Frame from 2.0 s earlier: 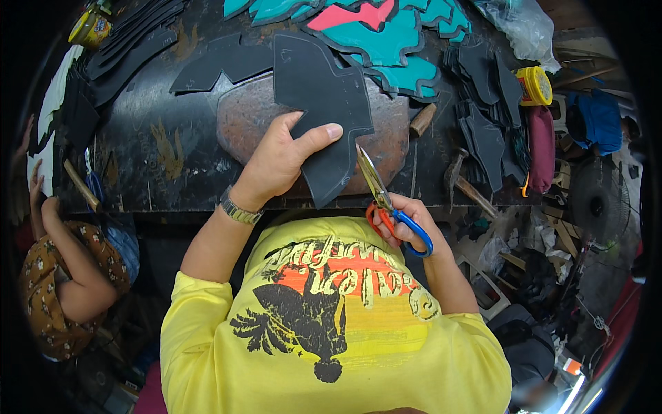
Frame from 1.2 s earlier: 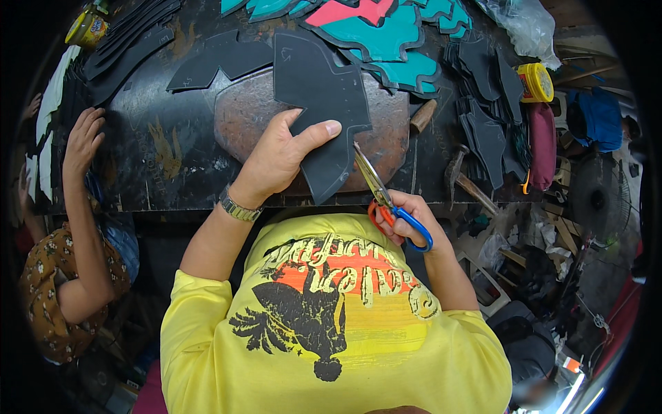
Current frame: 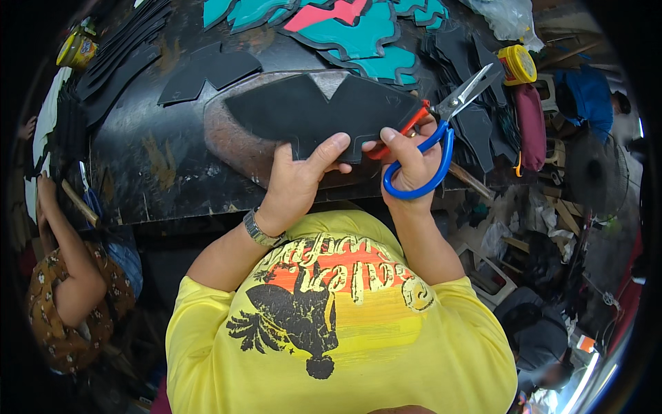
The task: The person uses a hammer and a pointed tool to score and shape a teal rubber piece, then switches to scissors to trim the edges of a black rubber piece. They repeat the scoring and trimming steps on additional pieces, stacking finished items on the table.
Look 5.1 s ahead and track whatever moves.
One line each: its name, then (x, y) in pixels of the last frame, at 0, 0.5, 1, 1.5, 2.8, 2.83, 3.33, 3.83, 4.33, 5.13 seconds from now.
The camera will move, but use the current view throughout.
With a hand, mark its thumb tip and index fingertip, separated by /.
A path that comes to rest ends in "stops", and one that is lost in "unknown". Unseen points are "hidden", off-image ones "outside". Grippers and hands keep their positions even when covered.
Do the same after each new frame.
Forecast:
scissors with red and blue handles: (439, 119) (383, 196) (379, 194) stops
black wing-shaped rubber piece: (326, 119) (306, 100) (323, 113) (313, 110) stops
left hand: (337, 140)/(340, 131) (312, 121)/(314, 116) (324, 129)/(329, 126) (313, 121)/(336, 123) (315, 127)/(333, 125) stops
right hand: (389, 134)/(404, 110) (382, 219)/(373, 206) (379, 214)/(372, 206) (378, 226)/(380, 215) (369, 232)/(376, 211) stops

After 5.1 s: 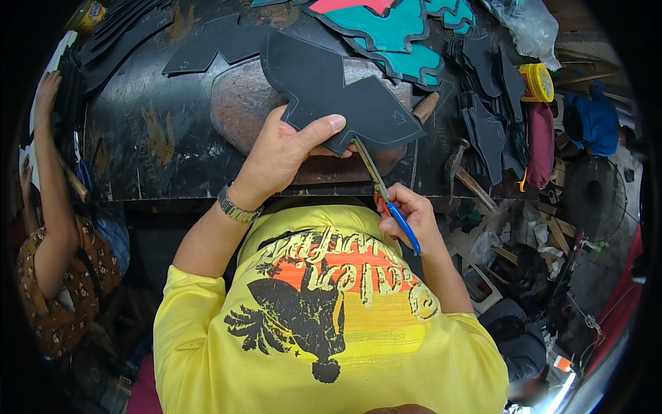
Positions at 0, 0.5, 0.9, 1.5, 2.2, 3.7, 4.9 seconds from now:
scissors with red and blue handles: (386, 198) (388, 199) (386, 200) (389, 199) (390, 201) (452, 71) (439, 19)
black wing-shaped rubber piece: (336, 101) (339, 101) (339, 102) (339, 101) (337, 101) (323, 105) (256, 92)
left hand: (336, 117)/(347, 114) (340, 119)/(348, 116) (339, 119)/(347, 115) (339, 117)/(346, 115) (338, 116)/(345, 113) (317, 121)/(331, 116) (260, 69)/(233, 19)
right hand: (369, 228)/(382, 209) (373, 225)/(381, 209) (370, 232)/(380, 213) (379, 234)/(384, 207) (377, 236)/(386, 207) (443, 94)/(451, 76) (412, 24)/(431, 21)

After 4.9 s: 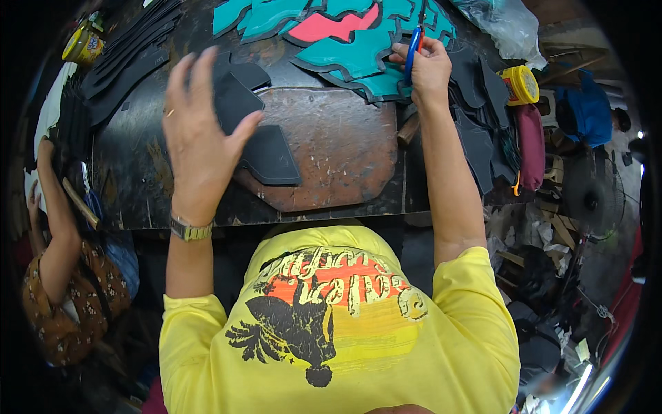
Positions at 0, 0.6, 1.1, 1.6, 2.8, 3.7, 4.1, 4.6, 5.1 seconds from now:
scissors with red and blue handles: (418, 33) (411, 50) (408, 51) (443, 124) (395, 209) (389, 210) stops
teal rubber piece with black backing: (354, 56) (377, 49) (371, 16) (340, 110) (320, 127) (319, 132) (318, 131) (317, 126) (317, 125)
left hand: (253, 102)/(224, 58) (378, 74)/(364, 45) (358, 12)/(355, 2) (337, 114)/(329, 83) (335, 149)/(344, 142) (334, 150)/(347, 150) (334, 149)/(347, 148) (330, 149)/(341, 145) (330, 148)/(339, 141)
right hand: (392, 42)/(411, 36) (387, 63)/(406, 60) (387, 65)/(405, 63) (428, 129)/(423, 113) (401, 237)/(384, 216) (389, 229)/(380, 221) (379, 235)/(381, 220) (374, 234)/(378, 218) (372, 235)/(378, 218)

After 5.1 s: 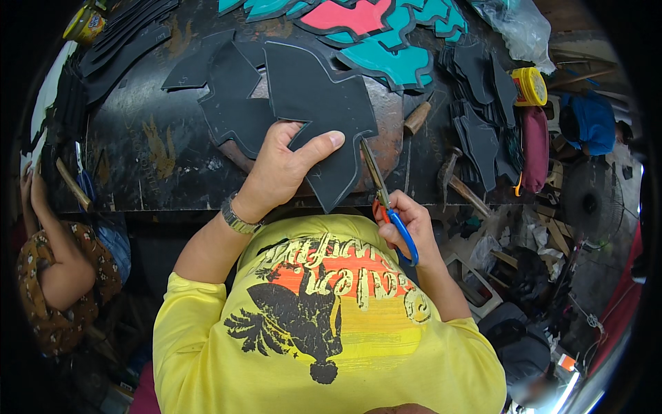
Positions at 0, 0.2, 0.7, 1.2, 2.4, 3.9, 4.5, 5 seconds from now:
scissors with red and blue handles: (386, 203) (385, 201) (385, 203) (385, 202) (382, 207) (484, 136) (453, 191) (383, 210)
teal rubber piece with black backing: (323, 113) (323, 112) (324, 112) (323, 113) (319, 114) (364, 153) (335, 105) (341, 111)
left hand: (334, 138)/(343, 132) (337, 137)/(343, 132) (336, 137)/(342, 131) (333, 137)/(338, 131) (328, 137)/(337, 133) (206, 117)/(356, 99) (335, 139)/(344, 133) (341, 134)/(354, 136)
right hand: (371, 231)/(378, 214) (369, 230)/(378, 215) (368, 232)/(378, 214) (372, 234)/(380, 214) (375, 238)/(374, 221) (437, 152)/(454, 125) (417, 226)/(426, 178) (374, 236)/(370, 217)

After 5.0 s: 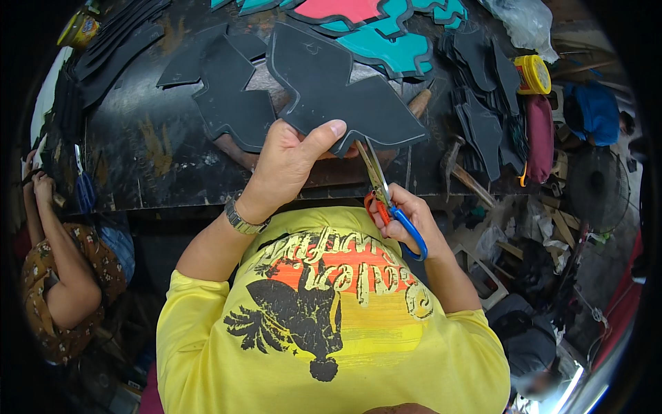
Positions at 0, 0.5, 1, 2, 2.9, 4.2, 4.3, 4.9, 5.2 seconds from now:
left hand: (339, 124)/(352, 126) (327, 115)/(352, 122) (332, 119)/(352, 126) (329, 115)/(352, 127) (331, 118)/(353, 129) (328, 124)/(347, 139) (328, 124)/(347, 139) (327, 117)/(345, 135) (329, 118)/(345, 134)
right hand: (376, 228)/(372, 208) (374, 229)/(374, 211) (373, 228)/(374, 211) (370, 230)/(373, 210) (367, 229)/(373, 205) (363, 236)/(371, 212) stops

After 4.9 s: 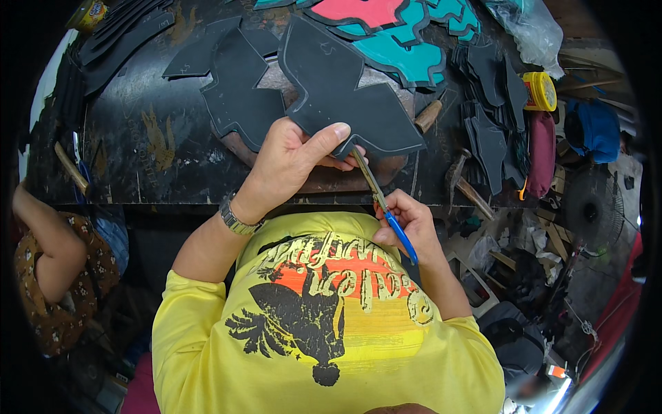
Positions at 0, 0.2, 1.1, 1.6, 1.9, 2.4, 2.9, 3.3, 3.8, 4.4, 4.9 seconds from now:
scissors with red and blue handles: (385, 208) (385, 208) (455, 172) (406, 22) (414, 32) stops
teal rubber piece with black backing: (344, 100) (346, 101) (316, 83) (335, 122) (403, 178) (344, 163) (336, 176) (337, 174) (343, 171) stops
wooden-handled awl: (427, 116) (427, 116) (427, 116) (427, 116) (427, 116) (427, 116) (474, 121) (434, 166) (411, 152) (405, 151) (404, 153)
left hand: (341, 123)/(357, 141) (343, 123)/(357, 141) (309, 104)/(332, 119) (316, 139)/(338, 158) (351, 181)/(358, 235) (348, 143)/(343, 118) (345, 139)/(348, 119) (344, 139)/(355, 122) (338, 153)/(353, 134) (341, 149)/(355, 130) (334, 155)/(345, 135)
right hand: (364, 237)/(378, 215) (366, 239)/(379, 216) (424, 199)/(452, 173) (409, 38)/(425, 16) (395, 157)/(382, 128) (389, 170)/(390, 160) (455, 119)/(469, 105) (398, 158)/(405, 141) (382, 150)/(391, 143) (377, 151)/(387, 144) (376, 150)/(387, 145)

